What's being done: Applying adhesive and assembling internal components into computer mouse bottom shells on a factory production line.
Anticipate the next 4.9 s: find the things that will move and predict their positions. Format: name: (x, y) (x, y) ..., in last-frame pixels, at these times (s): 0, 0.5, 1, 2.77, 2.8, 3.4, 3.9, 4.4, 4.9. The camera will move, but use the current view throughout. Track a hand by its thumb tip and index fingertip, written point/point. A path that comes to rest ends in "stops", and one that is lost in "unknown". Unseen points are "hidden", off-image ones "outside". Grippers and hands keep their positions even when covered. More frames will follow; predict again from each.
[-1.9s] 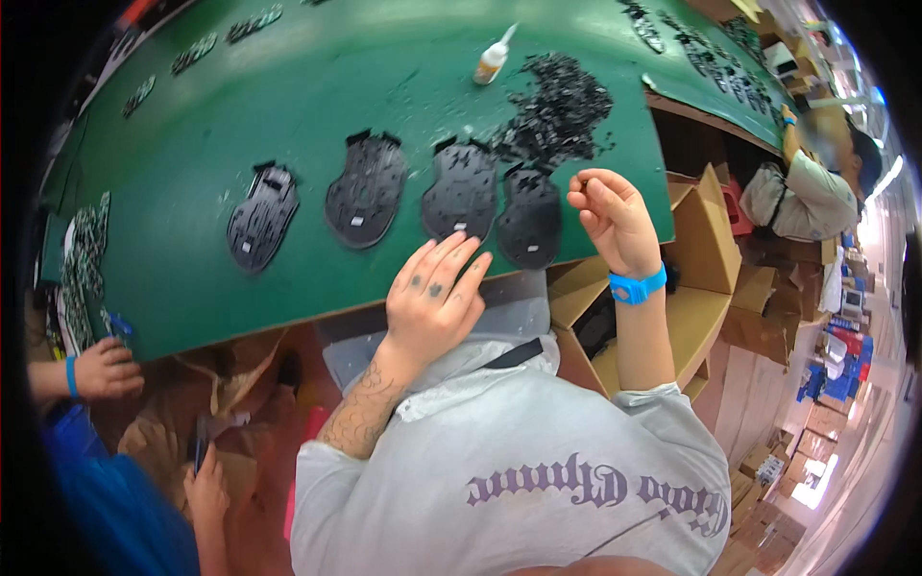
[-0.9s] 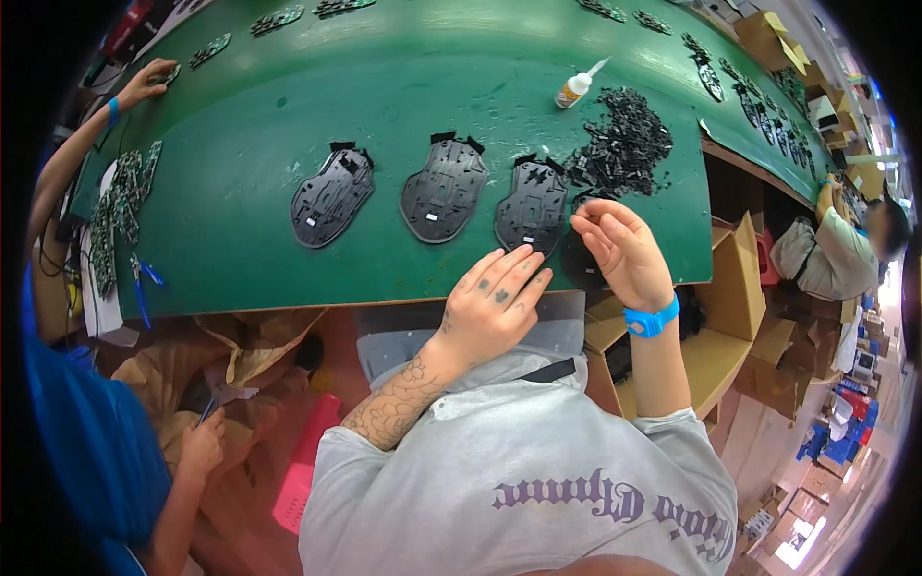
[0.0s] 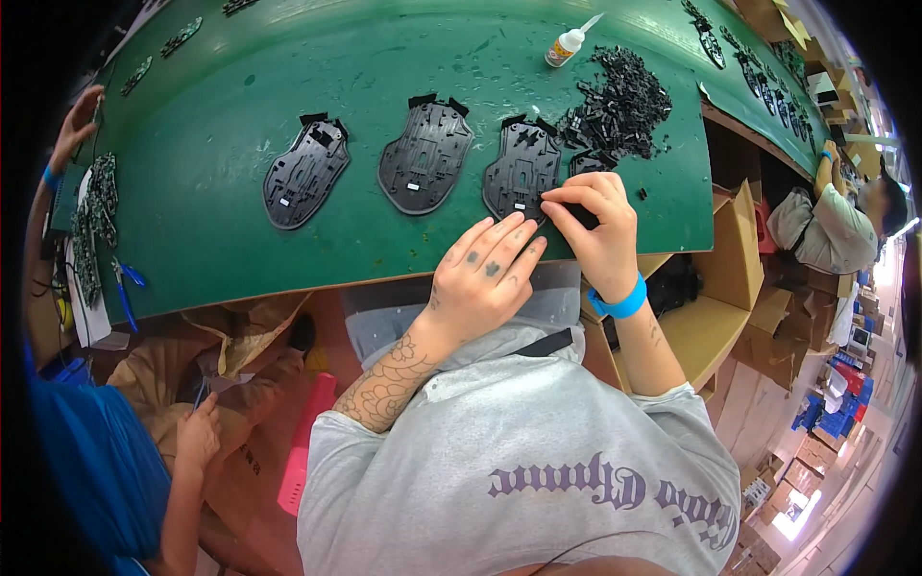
black mouse bottom shell: (305, 173) (305, 173) (305, 173) (305, 173) (305, 173) (305, 173) (305, 173) (305, 173) (334, 181)
black mouse bottom shell: (425, 156) (425, 156) (425, 156) (425, 156) (425, 156) (425, 156) (443, 169) (451, 164) (451, 164)
left hand: (516, 267)/(539, 242) (518, 266)/(541, 240) (513, 261)/(535, 240) (449, 255)/(466, 224) (448, 255)/(466, 224) (449, 255)/(466, 224) (444, 256)/(459, 227) (413, 243)/(426, 213) (337, 250)/(325, 217)
right hand: (550, 206)/(553, 196) (551, 200)/(561, 196) (666, 155)/(671, 149) (490, 200)/(485, 187) (490, 200)/(485, 188) (487, 202)/(486, 192) (475, 194)/(481, 178) (660, 138)/(660, 126) (656, 132)/(655, 121)

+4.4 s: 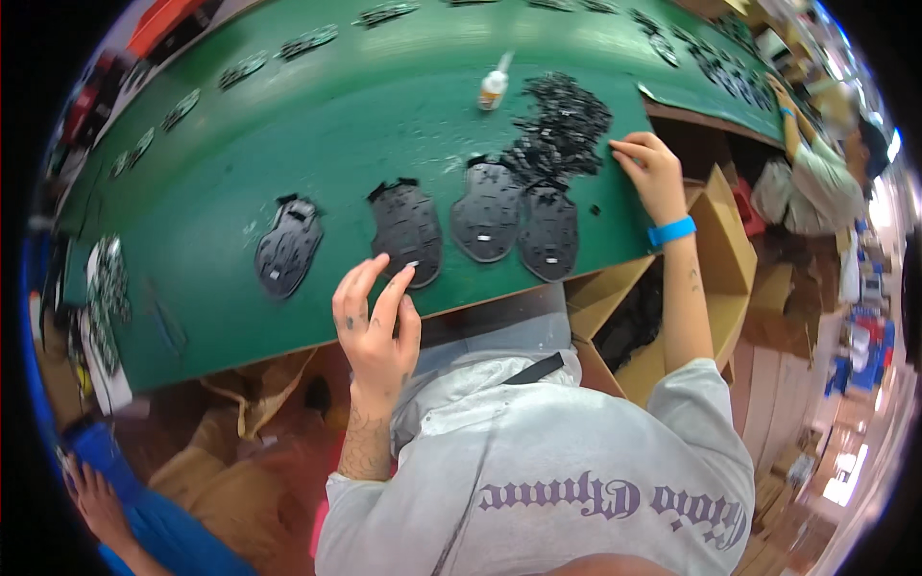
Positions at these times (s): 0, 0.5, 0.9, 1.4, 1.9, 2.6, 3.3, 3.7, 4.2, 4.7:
black mouse bottom shell: (288, 248) (319, 252) (331, 258) (344, 257) (341, 252) (342, 260) stops
white glue bottle: (493, 89) (493, 89) (493, 89) (493, 89) (493, 89) (493, 89) (661, 163) (692, 231) (633, 243) (633, 240)
left hand: (396, 299)/(402, 271) (333, 312)/(317, 284) (364, 320)/(360, 295) (379, 321)/(379, 293) (375, 318)/(377, 289) (368, 322)/(362, 285) (327, 318)/(334, 290) (280, 286)/(285, 261) stops
right hand: (619, 154)/(616, 142) (609, 150)/(606, 140) (380, 249)/(370, 242) (388, 271)/(380, 264) (383, 266)/(382, 256) (398, 187)/(417, 165) (669, 158)/(666, 136) (714, 221)/(693, 223) (622, 216)/(631, 237) (621, 210)/(631, 236)

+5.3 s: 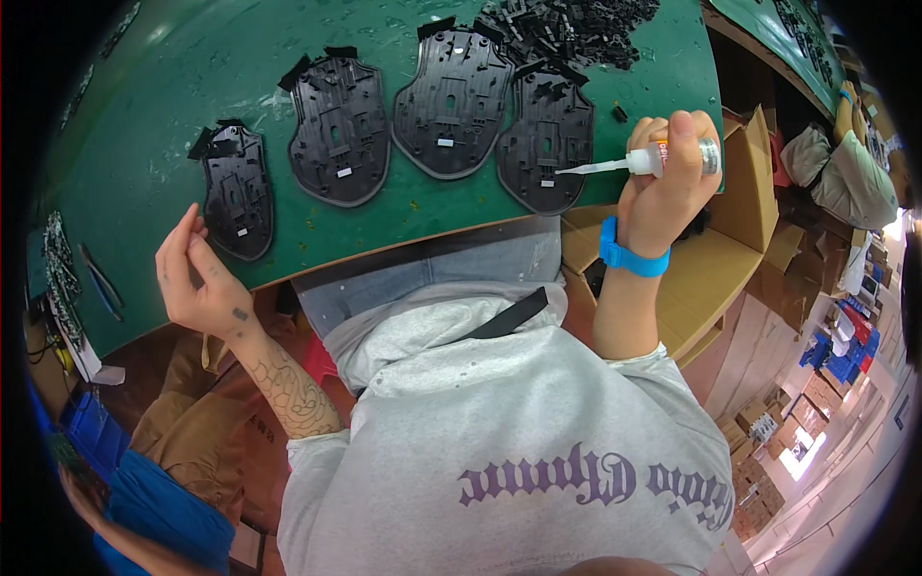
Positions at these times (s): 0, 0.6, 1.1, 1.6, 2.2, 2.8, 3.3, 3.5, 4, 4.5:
white glue bottle: (671, 158) (661, 144) (570, 91) (557, 82) (548, 81) (453, 120) (396, 112) (396, 111) (241, 167) (238, 176)
left hand: (187, 233)/(191, 206) (191, 233)/(194, 205) (195, 231)/(199, 204) (197, 231)/(200, 203) (202, 228)/(204, 202) (202, 229)/(205, 203) (218, 220)/(215, 199) (220, 221)/(216, 200) (225, 218)/(222, 194) (232, 219)/(225, 198)
right hand: (670, 111)/(666, 152) (655, 91)/(658, 135) (516, 55)/(560, 86) (493, 55)/(546, 81) (484, 55)/(541, 80) (427, 57)/(476, 97) (366, 70)/(423, 95) (369, 68)/(426, 94) (222, 147)/(282, 139) (222, 165)/(274, 155)

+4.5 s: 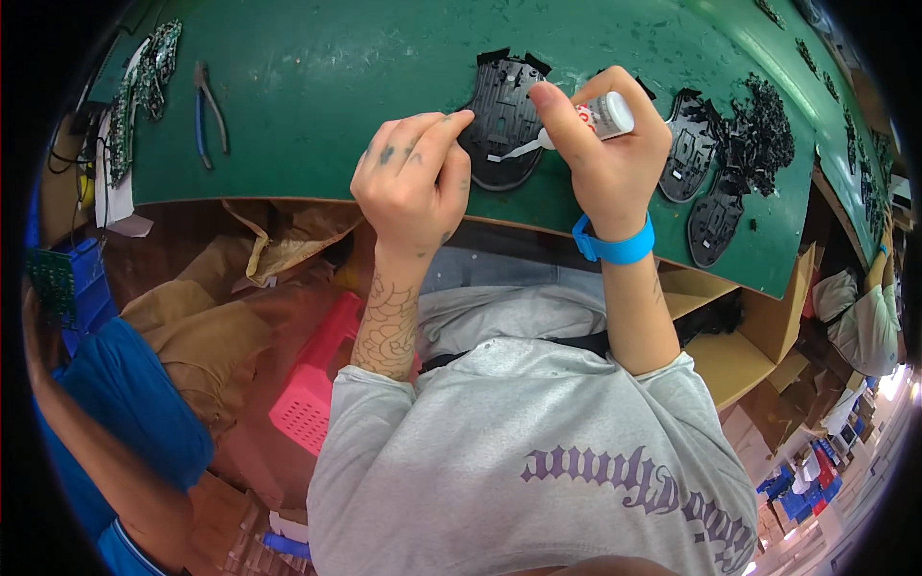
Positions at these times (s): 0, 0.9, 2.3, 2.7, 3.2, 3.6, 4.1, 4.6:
black mouse bottom shell: (501, 122) (488, 125) (581, 201) (662, 197) (693, 199) (714, 193) (835, 148) (844, 147)
black mouse bottom shell: (641, 89) (641, 89) (641, 89) (641, 89) (641, 89) (641, 89) (592, 140) (597, 132)
white glue bottle: (588, 121) (688, 48) (693, 55) stops
left hand: (448, 137)/(465, 114) (486, 91)/(470, 53) (581, 165)/(565, 113) (670, 166)/(663, 114) (702, 190)/(710, 145) (697, 196)/(713, 126) (577, 138)/(572, 70) (554, 129)/(527, 83)
right hand: (533, 92)/(572, 120) (650, 51)/(656, 27) (794, 139)/(788, 120) (795, 194)/(789, 180) (709, 216)/(716, 205) (754, 197)/(755, 181) (840, 154)/(841, 165) (825, 130)/(822, 125)

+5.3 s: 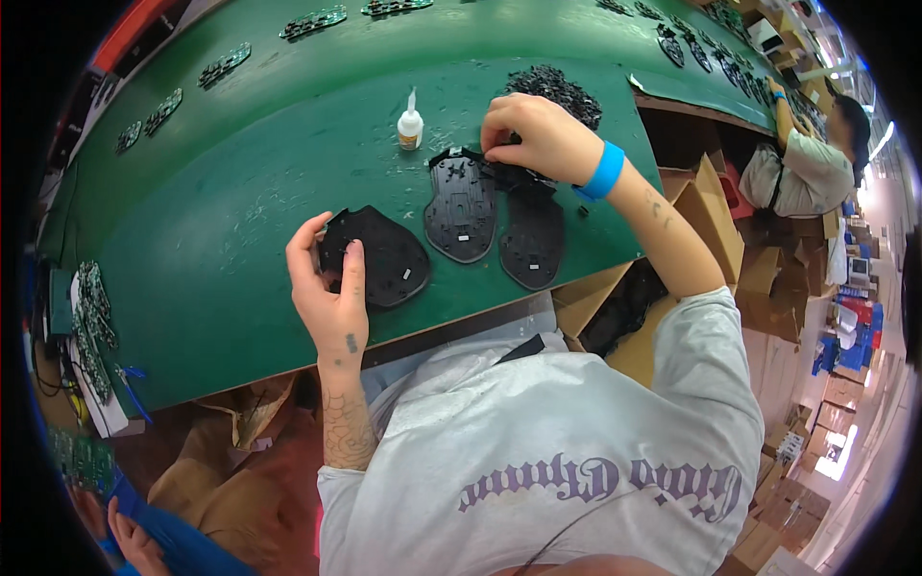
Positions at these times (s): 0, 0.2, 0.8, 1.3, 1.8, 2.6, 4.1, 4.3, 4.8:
black mouse bottom shell: (376, 256) (387, 254) (446, 235) (538, 197) (641, 46) (684, 52) stops
black mouse bottom shell: (461, 206) (461, 206) (461, 206) (461, 206) (461, 206) (457, 246) (498, 237) (519, 231) (619, 36)
small black plastic clip: (582, 212) (582, 212) (582, 212) (582, 212) (582, 212) (584, 215) (517, 220) hidden hidden
left hand: (356, 241)/(328, 212) (360, 240)/(329, 213) (440, 233)/(396, 197) (473, 232)/(440, 172) (439, 217)/(442, 171) (413, 221)/(385, 185) (482, 243)/(472, 200) (496, 238)/(492, 198) (513, 250)/(513, 198)
right hand: (494, 155)/(493, 145) (496, 155)/(498, 150) (489, 222)/(485, 209) (541, 170)/(538, 149) (649, 46)/(663, 57) (587, 224)/(580, 214) (522, 230)/(528, 214) (533, 226)/(536, 199) (632, 40)/(629, 33)

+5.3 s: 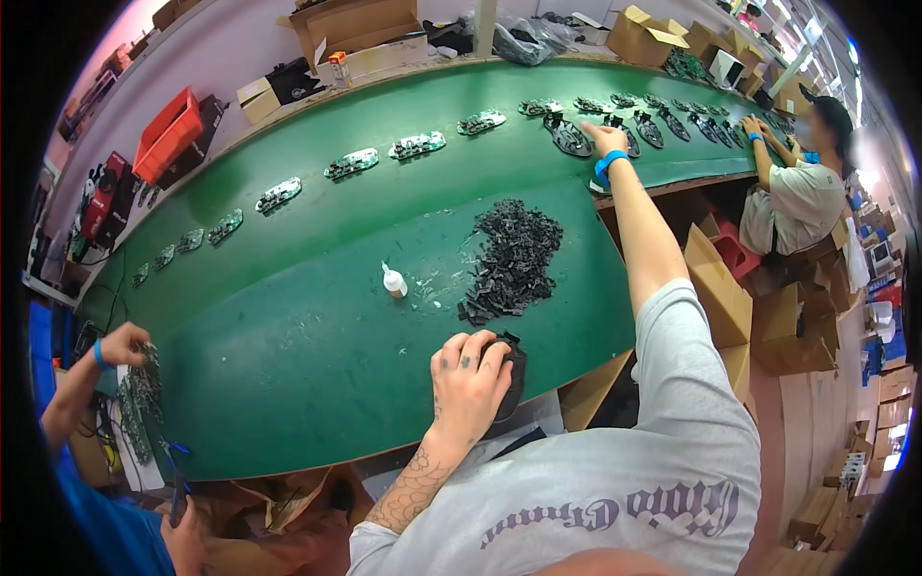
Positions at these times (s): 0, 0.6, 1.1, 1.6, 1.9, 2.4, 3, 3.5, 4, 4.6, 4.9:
black mouse bottom shell: (497, 377) (416, 410) (391, 403) (414, 393) (418, 379) (447, 370) (529, 149) stops
left hand: (503, 369)/(503, 351) (408, 396)/(390, 382) (381, 386)/(361, 359) (399, 377)/(382, 349) (403, 371)/(378, 344) (445, 382)/(409, 355) (416, 410)/(372, 370) (430, 450)/(411, 419) (437, 442)/(425, 407) (450, 439)/(451, 408) (441, 441)/(450, 418)
right hand: (578, 123)/(585, 127) (496, 268)/(487, 259) (467, 309)/(463, 299) (468, 339)/(465, 329) (472, 338)/(471, 328) (460, 357)/(457, 332) (529, 135)/(538, 134) (705, 260)/(709, 249) (546, 405)/(562, 395) (544, 436)/(547, 409) (579, 416)/(582, 399)

